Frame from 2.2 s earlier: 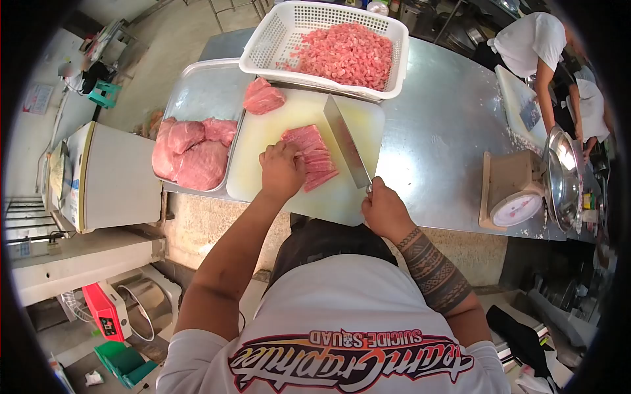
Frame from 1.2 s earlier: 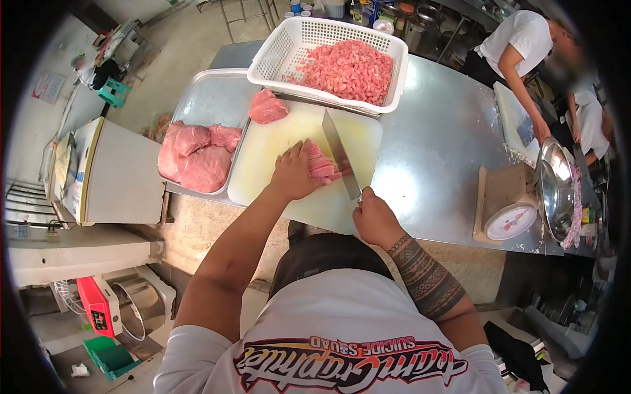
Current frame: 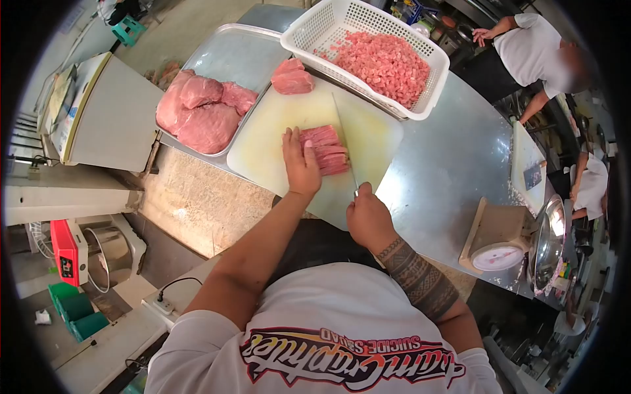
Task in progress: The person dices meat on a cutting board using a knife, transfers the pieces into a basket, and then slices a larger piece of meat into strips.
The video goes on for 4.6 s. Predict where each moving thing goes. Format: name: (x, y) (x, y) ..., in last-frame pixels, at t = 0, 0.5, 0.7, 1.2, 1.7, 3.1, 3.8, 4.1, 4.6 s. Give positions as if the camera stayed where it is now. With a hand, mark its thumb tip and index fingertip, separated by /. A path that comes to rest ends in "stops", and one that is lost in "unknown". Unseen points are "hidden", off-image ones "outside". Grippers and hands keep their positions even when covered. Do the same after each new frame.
steel cleaver with wooden handle: (345, 148) (349, 145) (354, 153) (350, 160) (350, 155) (336, 134) (333, 137) (347, 152) (337, 150)
bunch of cut raw meat pieces: (322, 151) (329, 149) (330, 150) (331, 149) (330, 150) (334, 148) (335, 148) (331, 152) (327, 150)
left hand: (310, 143)/(294, 128) (333, 143)/(325, 127) (332, 141)/(326, 126) (332, 147)/(330, 134) (331, 147)/(331, 135) (323, 145)/(323, 131) (331, 146)/(320, 124) (326, 179)/(321, 128) (318, 177)/(315, 124)
right hand: (353, 207)/(362, 198) (362, 200)/(369, 196) (367, 208)/(374, 204) (363, 226)/(371, 217) (368, 225)/(376, 216) (353, 189)/(359, 178) (344, 188)/(351, 179) (357, 212)/(364, 203) (349, 206)/(356, 187)

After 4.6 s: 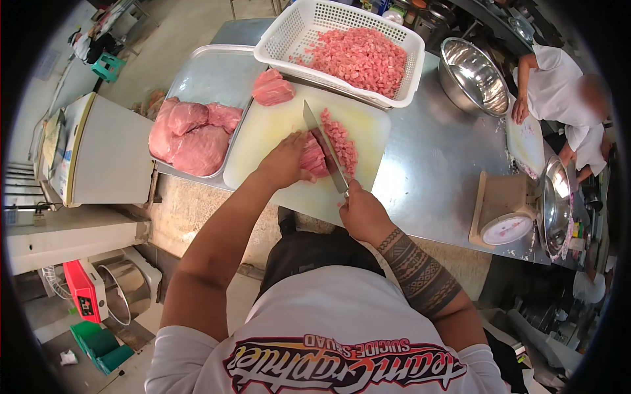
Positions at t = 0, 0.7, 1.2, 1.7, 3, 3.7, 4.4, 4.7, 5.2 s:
steel cleaver with wooden handle: (326, 151) (326, 151) (341, 154) (324, 156) (327, 149) (312, 143) (315, 159) (307, 143) (307, 156)
bunch of cut raw meat pieces: (317, 153) (321, 151) (320, 153) (327, 150) stops
left hand: (313, 180)/(301, 129) (315, 149)/(304, 132) (309, 147)/(305, 136) (312, 152)/(311, 138) (305, 149)/(305, 138) (304, 152)/(305, 140) (300, 153)/(302, 139) stops
right hand: (347, 204)/(352, 184) (345, 207)/(350, 184) (355, 209)/(363, 204) (345, 219)/(352, 203) (343, 202)/(352, 195) (328, 200)/(334, 188) (333, 228)/(341, 217) (323, 193)/(329, 182) (322, 219)/(330, 205)

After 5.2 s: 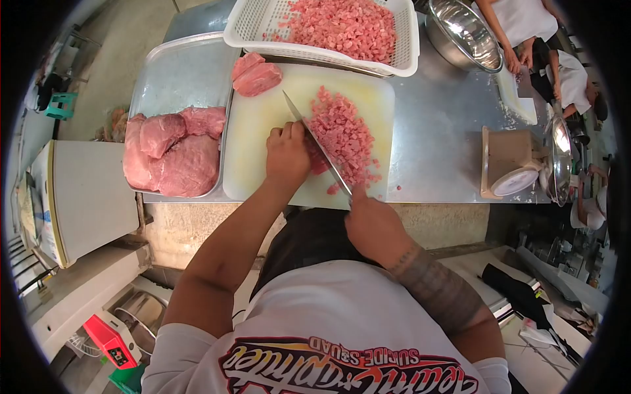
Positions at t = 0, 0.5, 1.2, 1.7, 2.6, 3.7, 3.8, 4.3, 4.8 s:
steel cleaver with wooden handle: (320, 148) (319, 146) (311, 142) (304, 136) (303, 142) (303, 160) (301, 152) (295, 138) (287, 132)
left hand: (301, 144)/(300, 129) (294, 146)/(295, 133) (296, 151)/(291, 130) (292, 145)/(294, 132) (290, 145)/(288, 134) (287, 146)/(288, 138) (289, 146)/(289, 139) (283, 144)/(285, 143) (284, 151)/(286, 150)
right hand: (354, 215)/(358, 198) (356, 218)/(363, 207) (343, 205)/(351, 195) (329, 195)/(335, 185) (331, 204)/(340, 187) (332, 229)/(338, 211) (326, 216)/(334, 200) (322, 198)/(328, 184) (314, 193)/(319, 183)

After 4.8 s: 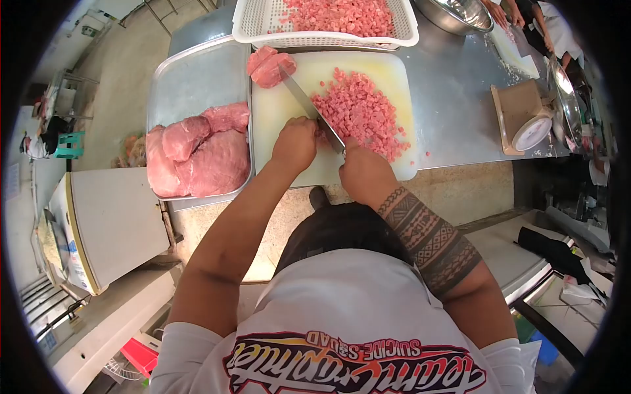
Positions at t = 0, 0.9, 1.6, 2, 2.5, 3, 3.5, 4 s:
steel cleaver with wooden handle: (314, 111) (330, 112) (442, 107) (403, 124) (370, 131) (390, 47) (431, 165) (410, 134)
bunch of cut raw meat pieces: (358, 114) (374, 104) (365, 115) (373, 112) (363, 108) (371, 4) hidden hidden
left hand: (312, 133)/(314, 132) (352, 154)/(366, 116) (350, 130)/(320, 97) (400, 161)/(369, 112) (404, 150)/(381, 111) (394, 26)/outside (327, 89)/(325, 63) (373, 125)/(386, 99)
right hand: (351, 165)/(353, 156) (394, 153)/(392, 141) (464, 149)/(463, 151) (414, 165)/(410, 162) (391, 181)/(386, 177) (399, 68)/(396, 72) (443, 208)/(441, 200) (408, 177)/(406, 176)

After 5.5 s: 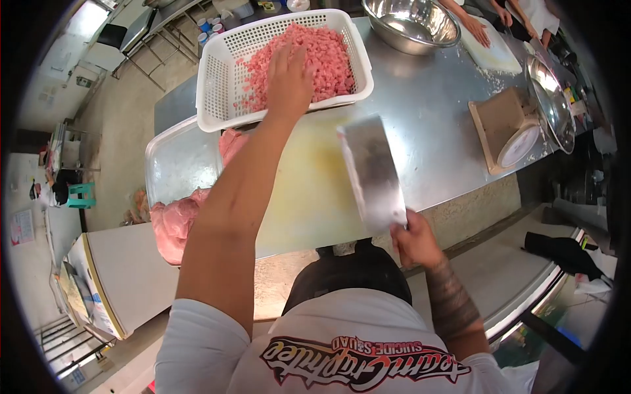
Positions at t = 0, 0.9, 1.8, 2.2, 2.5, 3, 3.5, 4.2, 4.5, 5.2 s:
steel cleaver with wooden handle: (375, 177) (421, 170) (350, 187) (346, 188) (348, 188) (352, 196) (336, 190) (315, 199) (295, 182) (299, 190)
thick chunk of raw meat: (236, 148) (236, 148) (245, 148) (256, 150) (274, 145) (309, 209) (304, 201) stops
left hand: (313, 67)/(304, 47) (333, 126)/(327, 110) (232, 152)/(233, 160) (253, 153)/(249, 149) (276, 146)/(264, 138) (304, 212)/(312, 190) (293, 198)/(275, 187) (296, 209)/(290, 192) (301, 209)/(290, 193) (301, 207)/(289, 191)
right hand: (393, 227)/(389, 220) (442, 212)/(443, 212) (376, 233)/(381, 221) (367, 239)/(374, 225) (368, 238)/(375, 229) (385, 247)/(385, 229) (392, 225)/(388, 212) (367, 252)/(366, 238) (338, 223)/(337, 216) (347, 236)/(346, 226)

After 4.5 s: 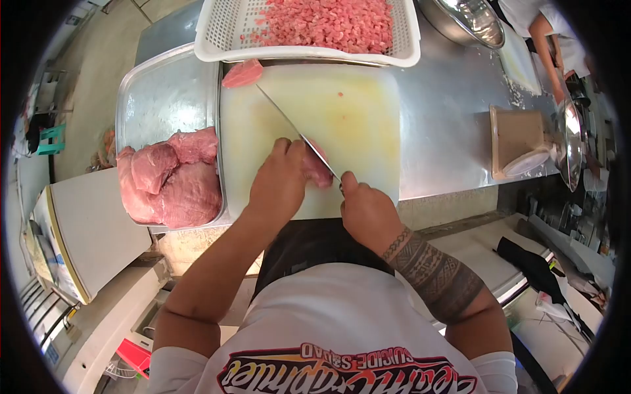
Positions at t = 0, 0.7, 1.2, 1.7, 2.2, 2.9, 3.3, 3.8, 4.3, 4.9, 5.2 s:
steel cleaver with wooden handle: (306, 140) (313, 152) (309, 155) (323, 166) (350, 172) (306, 158) (305, 143) (335, 188) (290, 144) (295, 147) (311, 169)
thick chunk of raw meat: (314, 164) (313, 167) (318, 170) (341, 175) (341, 170) (325, 162) (328, 164) (328, 165) (323, 161) (325, 162) (326, 166)
left hand: (309, 174)/(299, 153) (310, 172)/(298, 151) (309, 174)/(297, 152) (325, 155)/(328, 144) (316, 147)/(308, 137) (310, 175)/(298, 156) (309, 174)/(298, 157) (309, 173)/(300, 161) (309, 173)/(298, 160) (305, 176)/(293, 162) (304, 181)/(293, 163)
right hand: (349, 197)/(350, 189) (362, 216)/(363, 204) (353, 211)/(353, 199) (343, 201)/(347, 190) (389, 245)/(392, 228) (355, 221)/(355, 209) (356, 200)/(356, 187) (391, 258)/(393, 246) (337, 201)/(338, 194) (343, 203)/(342, 193) (365, 235)/(366, 223)

